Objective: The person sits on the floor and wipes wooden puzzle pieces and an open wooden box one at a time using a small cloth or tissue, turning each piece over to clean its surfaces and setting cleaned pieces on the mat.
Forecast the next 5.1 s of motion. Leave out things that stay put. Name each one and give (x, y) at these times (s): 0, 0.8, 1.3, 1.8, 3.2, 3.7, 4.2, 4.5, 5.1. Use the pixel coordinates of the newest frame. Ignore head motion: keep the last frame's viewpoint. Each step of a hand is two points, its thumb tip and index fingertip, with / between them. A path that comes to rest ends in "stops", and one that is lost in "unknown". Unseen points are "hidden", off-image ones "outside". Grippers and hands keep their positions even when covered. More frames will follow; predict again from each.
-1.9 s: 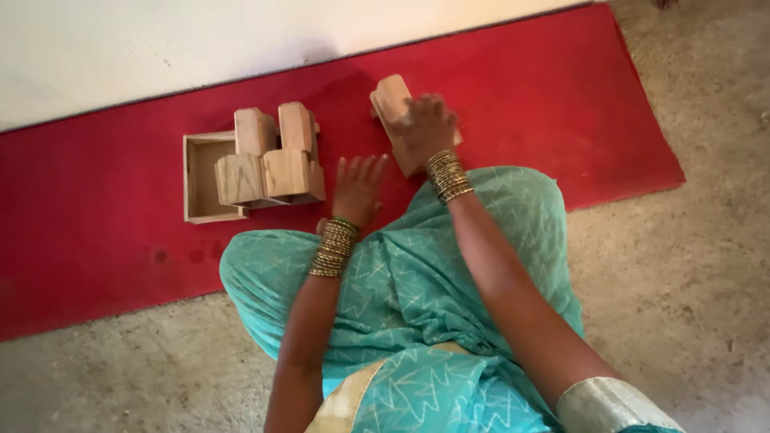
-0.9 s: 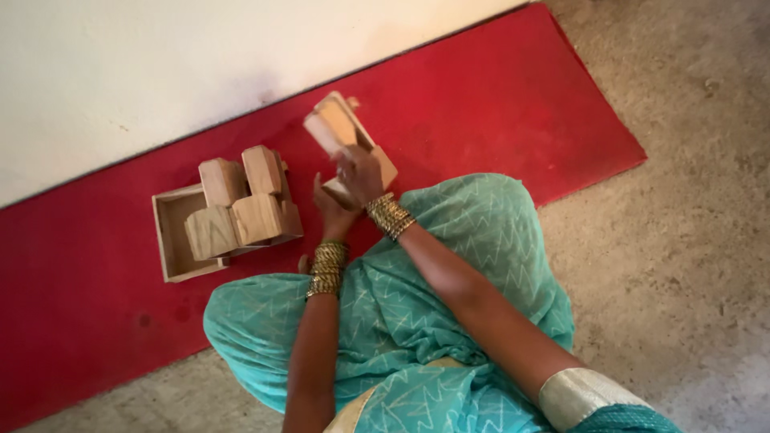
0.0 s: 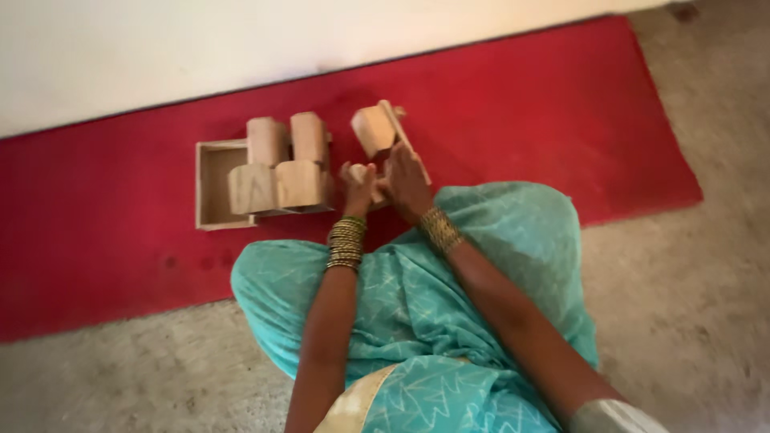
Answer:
wooden toy truck piece: (383, 154) (409, 144) (413, 160) (412, 167) (404, 163) (407, 157) (393, 174) stops
small white cloth: hidden (422, 186) (476, 131) (391, 145) (439, 130) (457, 132) (416, 168) (404, 168) (400, 172)
left hand: (375, 150)/(344, 144) (406, 170)/(364, 133) (425, 199)/(439, 184) (423, 207)/(428, 195) (420, 199)/(429, 187) (418, 190)/(428, 172) (387, 183)/(355, 151) (379, 176)/(344, 146) (379, 177)/(353, 147)
right hand: (369, 170)/(390, 132) (425, 145)/(416, 141) (509, 101)/(502, 93) (386, 156)/(377, 143) (421, 153)/(419, 134) (451, 137)/(452, 136) (420, 144)/(426, 138) (405, 169)/(397, 153) (405, 181)/(382, 165)

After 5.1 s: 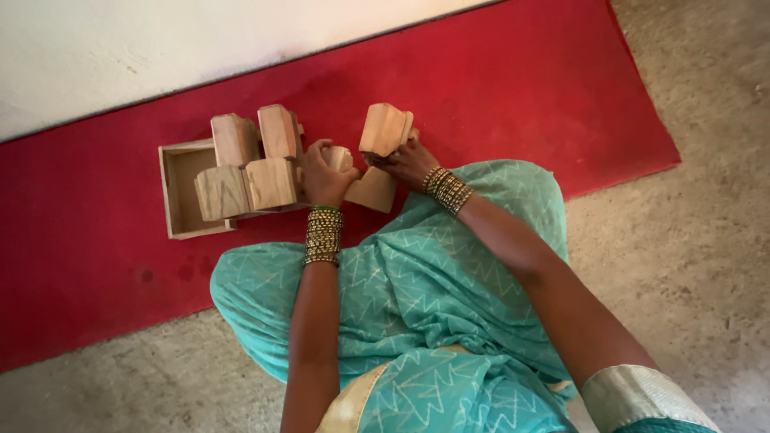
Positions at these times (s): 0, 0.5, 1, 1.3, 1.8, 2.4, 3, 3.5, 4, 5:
wooden toy truck piece: (374, 161) (374, 161) (375, 160) (375, 161) (372, 162) (373, 142) (358, 142) (400, 143) (371, 128) (402, 150)
small white cloth: (379, 159) (376, 162) (394, 160) (399, 154) (397, 143) (414, 127) (400, 151) (412, 136) (411, 125) hidden
left hand: (358, 167)/(328, 138) (359, 170)/(330, 140) (360, 168)/(326, 136) (360, 167)/(325, 135) (364, 167)/(323, 135) (352, 157)/(329, 133) (350, 156)/(307, 140) (369, 160)/(353, 131) (339, 155)/(333, 140) (369, 182)/(341, 128)
right hand: (386, 169)/(360, 154) (401, 172)/(368, 161) (395, 172)/(371, 159) (398, 165)/(384, 156) (396, 131)/(403, 116) (418, 113)/(410, 114) (387, 138)/(384, 146) (426, 106)/(403, 121) (406, 126)/(409, 117) (460, 97)/(446, 99)

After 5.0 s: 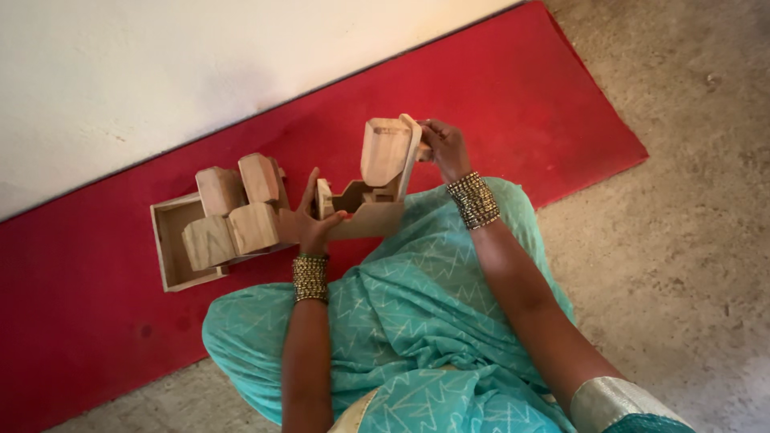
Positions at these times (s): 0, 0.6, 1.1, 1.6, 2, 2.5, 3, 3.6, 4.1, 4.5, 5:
wooden toy truck piece: (375, 180) (356, 156) (357, 161) (437, 105) (456, 113) stops
wooden toy truck piece: (260, 207) (260, 207) (260, 207) (265, 204) (285, 204) (349, 185) (333, 185) (330, 180) (335, 181) (329, 170) (333, 172)
small white cloth: hidden (395, 168) (378, 204) (450, 142) (463, 152) (386, 186) hidden hidden hidden hidden (474, 141)
left hand: (348, 214)/(317, 168) (371, 196)/(340, 157) (366, 205)/(342, 161) (280, 232)/(259, 175) (305, 213)/(280, 176) (362, 207)/(318, 163) (337, 201)/(290, 160) (316, 181)/(278, 161) (332, 187)/(281, 170) (358, 199)/(301, 158) (349, 201)/(323, 155)
right hand: (423, 125)/(412, 128) (386, 141)/(390, 163) (372, 159)/(368, 164) (454, 91)/(449, 98) (467, 107)/(460, 118) (382, 144)/(374, 145) (343, 182)/(339, 177) (362, 160)/(358, 147) (373, 177)/(370, 168) (383, 168)/(380, 162) (489, 93)/(480, 102)

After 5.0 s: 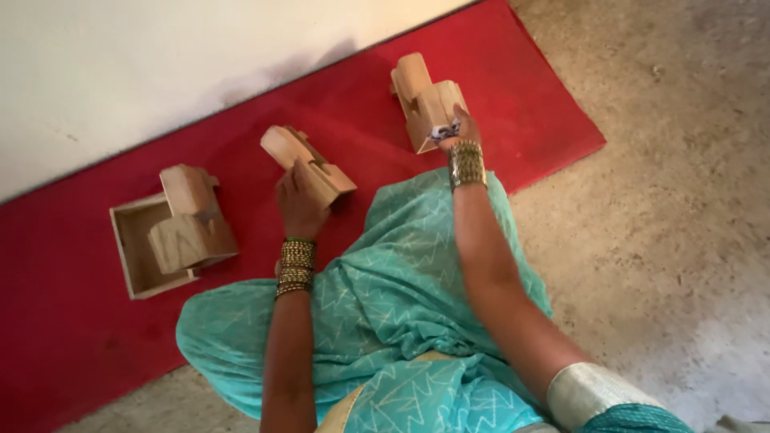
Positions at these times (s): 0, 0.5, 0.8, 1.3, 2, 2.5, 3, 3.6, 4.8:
wooden toy truck piece: (428, 103) (445, 93) (461, 87) stops
wooden toy truck piece: (308, 166) (357, 130) (409, 110) (418, 100) (421, 105) stops
wooden toy truck piece: (192, 223) (192, 223) (192, 223) (192, 223) (192, 223) (186, 219) (195, 219) (318, 178) (311, 184)
small white cloth: (446, 131) (461, 123) (469, 122) (469, 126) (470, 122) (484, 130) (491, 130) (338, 184) (350, 193)
left hand: (325, 195)/(297, 149) (378, 147)/(362, 103) (439, 138)/(415, 76) (455, 133)/(438, 63) (429, 130)/(417, 62) (252, 207)/(166, 169) (213, 207)/(132, 210) (309, 172)/(284, 175) (298, 192)/(290, 198)
right hand: (459, 84)/(450, 93) (477, 71)/(467, 74) (486, 72)/(475, 84) (482, 78)/(474, 81) (478, 75)/(477, 81) (502, 90)/(501, 96) (524, 96)/(522, 94) (339, 157)/(334, 153) (342, 175)/(337, 168)

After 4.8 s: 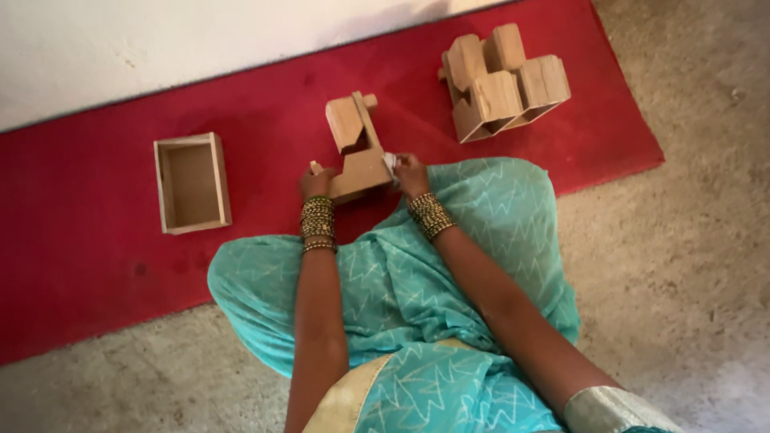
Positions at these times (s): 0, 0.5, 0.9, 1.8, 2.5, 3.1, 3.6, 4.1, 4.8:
wooden toy truck piece: (355, 150) (356, 149) (356, 149) (348, 147) (341, 134) (336, 134) (343, 134) (355, 139) (388, 127)
small white cloth: (392, 166) (367, 114) hidden hidden (396, 144) (339, 141) (386, 88) (402, 99) (422, 112)
left hand: (339, 156)/(329, 161) (348, 159)/(308, 151) (337, 153)/(301, 150) (333, 150)/(316, 150) (314, 131)/(298, 122) (299, 132)/(296, 137) (313, 131)/(304, 128) (332, 129)/(326, 124) (377, 150)/(341, 109)
right hand: (388, 147)/(383, 138) (356, 90)/(362, 97) (354, 85)/(355, 84) (358, 113)/(361, 106) (390, 123)/(385, 123) (337, 143)/(341, 132) (384, 77)/(382, 74) (399, 131)/(403, 127) (421, 123)/(414, 108)

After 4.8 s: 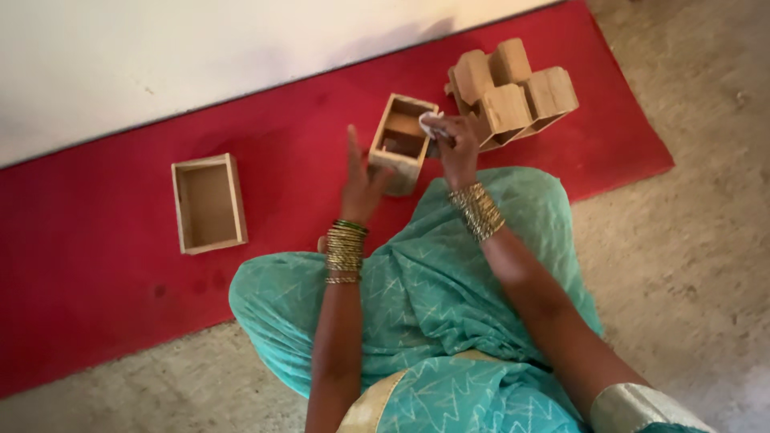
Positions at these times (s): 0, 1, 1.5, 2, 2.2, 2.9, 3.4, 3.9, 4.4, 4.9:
wooden toy truck piece: (402, 142) (347, 161) (371, 170) (367, 171) (377, 171) (370, 169) (381, 169) (392, 178) stops
small white cloth: (433, 126) (378, 162) (413, 141) (409, 146) (412, 140) (388, 152) (424, 142) (407, 160) (402, 166) (415, 156)
left hand: (390, 164)/(354, 126) (348, 145)/(329, 141) (320, 144)/(332, 163) (326, 151)/(337, 158) (343, 154)/(355, 153) (311, 158)/(328, 149) (361, 162)/(356, 162) (381, 200)/(374, 188) (381, 203)/(375, 193) (386, 208)/(382, 194)
right hand: (432, 137)/(424, 123) (392, 162)/(384, 158) (409, 133)/(408, 122) (397, 144)/(393, 139) (404, 140)/(402, 132) (390, 140)/(387, 134) (425, 126)/(419, 122) (402, 155)/(403, 147) (408, 155)/(406, 151) (408, 157)/(404, 152)

